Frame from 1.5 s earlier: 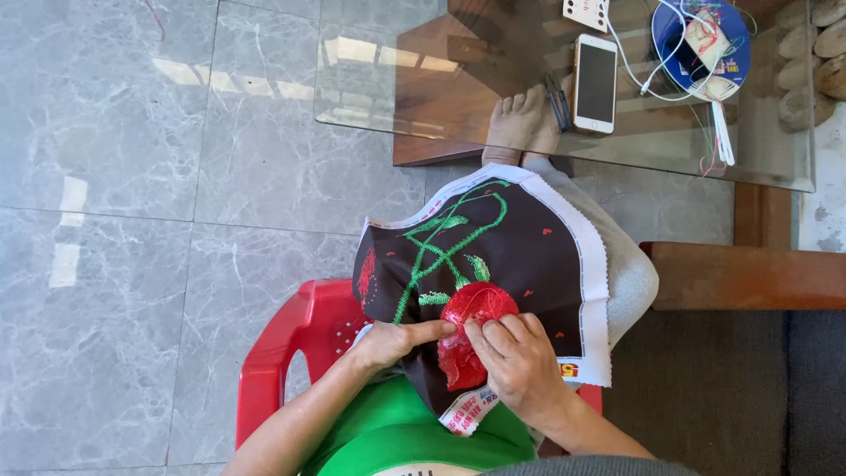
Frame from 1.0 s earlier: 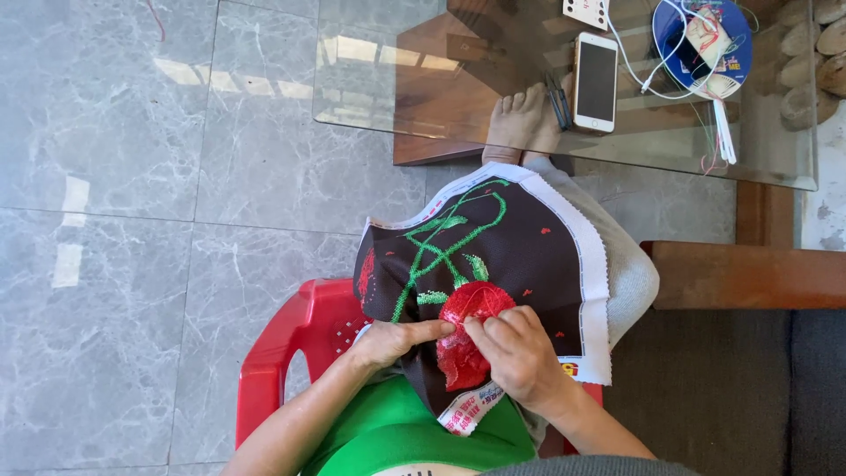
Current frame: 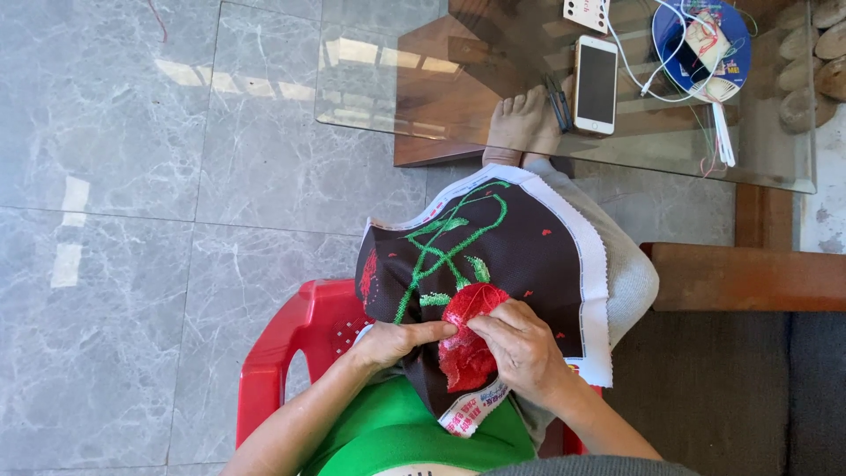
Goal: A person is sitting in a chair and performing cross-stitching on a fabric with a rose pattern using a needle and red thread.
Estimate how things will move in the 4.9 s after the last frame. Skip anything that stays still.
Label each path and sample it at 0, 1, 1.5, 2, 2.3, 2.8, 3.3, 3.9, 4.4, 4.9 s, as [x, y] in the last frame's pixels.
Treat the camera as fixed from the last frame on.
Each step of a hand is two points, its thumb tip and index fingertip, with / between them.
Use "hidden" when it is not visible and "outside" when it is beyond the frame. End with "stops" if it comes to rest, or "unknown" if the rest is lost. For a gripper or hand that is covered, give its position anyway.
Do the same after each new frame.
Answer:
left hand: [454, 328]/[467, 322] [453, 328]/[466, 324] [454, 328]/[468, 325] [452, 328]/[472, 328] [466, 340]/[471, 326] [453, 327]/[471, 323] stops
right hand: [476, 327]/[470, 319] [486, 324]/[469, 318] [481, 323]/[466, 320] [475, 333]/[467, 331] [474, 335]/[462, 335] [494, 328]/[471, 323] [501, 329]/[471, 321] [497, 335]/[476, 321] stops

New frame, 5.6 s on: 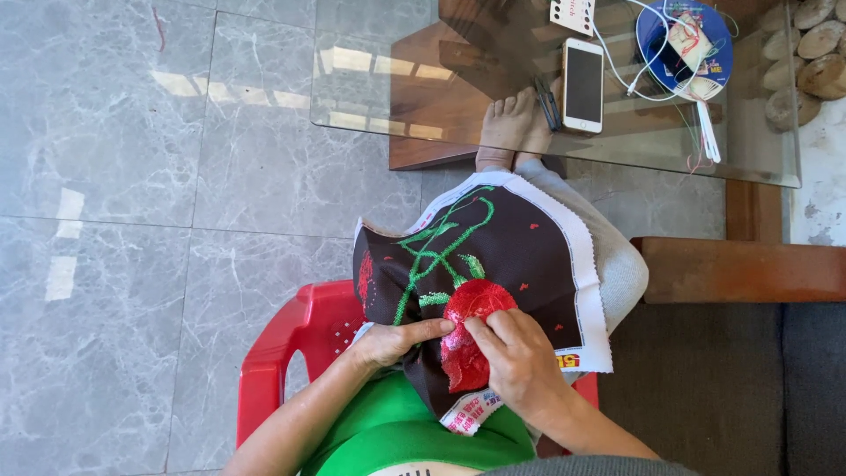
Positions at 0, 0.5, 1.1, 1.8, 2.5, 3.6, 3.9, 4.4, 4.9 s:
black cross-stitch fabric with rose pattern: [477, 276] [478, 277] [478, 278] [475, 281] [473, 281] [474, 283] [477, 284] [486, 286] [485, 292]
needle with red thread: [463, 320] [462, 319] [463, 322] [464, 329] [465, 329] [473, 329] [470, 332] [472, 338] [465, 358]
left hand: [454, 323]/[467, 312] [455, 323]/[468, 317] [454, 324]/[466, 310] [470, 326]/[476, 315] [469, 322]/[472, 304] [484, 329]/[482, 324] [476, 333]/[478, 324] [461, 333]/[473, 319] [463, 343]/[460, 343]
right hand: [494, 328]/[471, 318] [486, 326]/[466, 316] [484, 323]/[469, 318] [477, 327]/[458, 331] [478, 325]/[460, 331] [484, 329]/[474, 326] [480, 333]/[469, 331] [475, 342]/[478, 333] [463, 366]/[463, 366]

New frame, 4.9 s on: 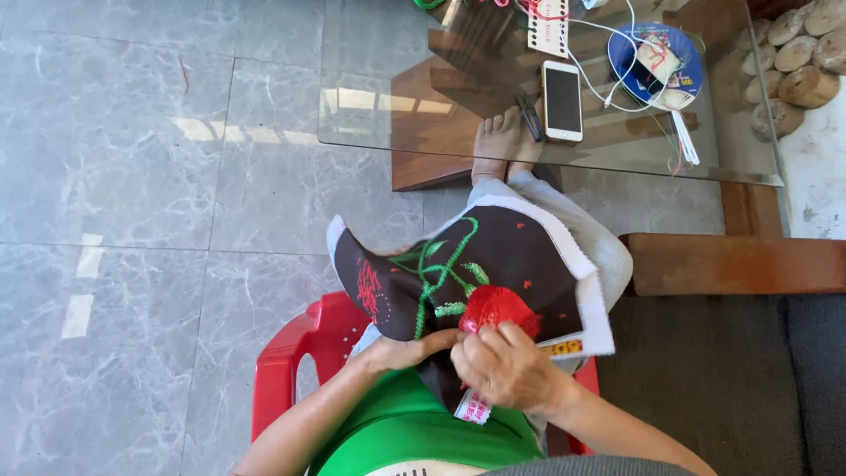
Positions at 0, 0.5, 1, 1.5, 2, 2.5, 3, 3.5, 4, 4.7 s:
black cross-stitch fabric with rose pattern: [478, 284] [485, 286] [583, 319] [529, 293] [524, 266] [518, 266] [518, 276] [526, 281] stops
needle with red thread: [459, 338] [461, 367] [460, 381] [458, 397] [497, 393] [491, 383] [542, 289] [580, 307] [627, 304] [633, 301]
left hand: [460, 332]/[458, 335] [473, 330]/[480, 316] [541, 372]/[526, 364] [493, 341]/[499, 311] [503, 291]/[499, 278] [503, 311]/[508, 304] [502, 311]/[493, 296] [516, 325]/[508, 300] [523, 310]/[517, 293] [521, 309]/[518, 302]
right hand: [458, 346]/[457, 346] [458, 409]/[444, 390] [483, 454]/[488, 458] [435, 469]/[452, 435] [491, 463]/[474, 453] [516, 465]/[482, 431] [564, 299]/[557, 291] [608, 320]/[608, 312] [664, 306]/[669, 299] [624, 309]/[625, 301]

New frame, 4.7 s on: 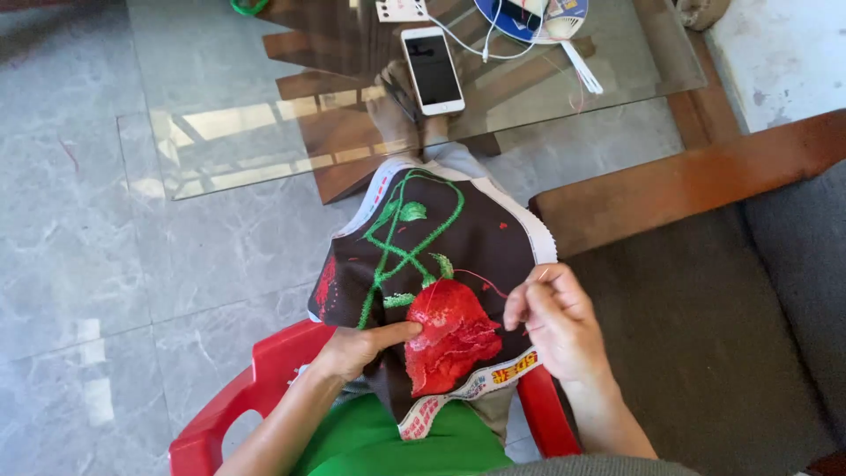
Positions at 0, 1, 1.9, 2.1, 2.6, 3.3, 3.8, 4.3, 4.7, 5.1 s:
black cross-stitch fabric with rose pattern: [435, 278] [420, 280] [420, 280] [423, 277] [519, 305] [451, 279] [438, 280] [421, 273] stops
needle with red thread: [539, 278] [471, 316] [461, 299] [466, 303] hidden hidden [429, 328] [421, 333] [412, 350] [418, 333]
left hand: [423, 322]/[424, 312] [464, 350]/[458, 352] [326, 336]/[322, 334] [378, 293]/[379, 279] [499, 354]/[528, 329] [425, 322]/[420, 303] [410, 323]/[409, 304] [399, 336]/[403, 313] [398, 335]/[403, 309] [398, 331]/[403, 302]
right hand: [532, 289]/[531, 280] [468, 327]/[464, 322] [476, 295]/[472, 292] [478, 298]/[474, 296] [605, 414]/[610, 413] [433, 358]/[442, 337] [436, 346]/[433, 325] [430, 326]/[429, 330] [416, 352]/[422, 341] [433, 337]/[424, 327]

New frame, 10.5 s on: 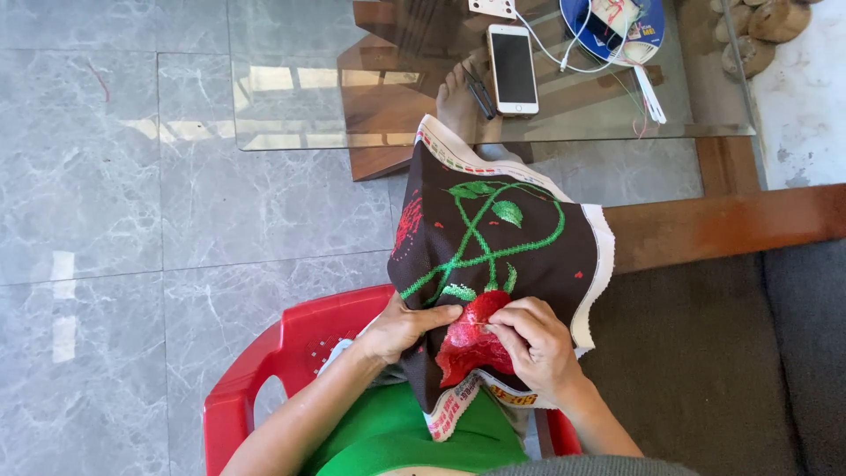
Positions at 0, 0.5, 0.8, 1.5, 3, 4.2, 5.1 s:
needle with red thread: [481, 324] [472, 317] [455, 351] [444, 395] [483, 324] stops
right hand: [490, 326]/[492, 320] [482, 323]/[477, 319] [456, 360]/[449, 358] [435, 466]/[432, 461] [492, 336]/[487, 324] stops

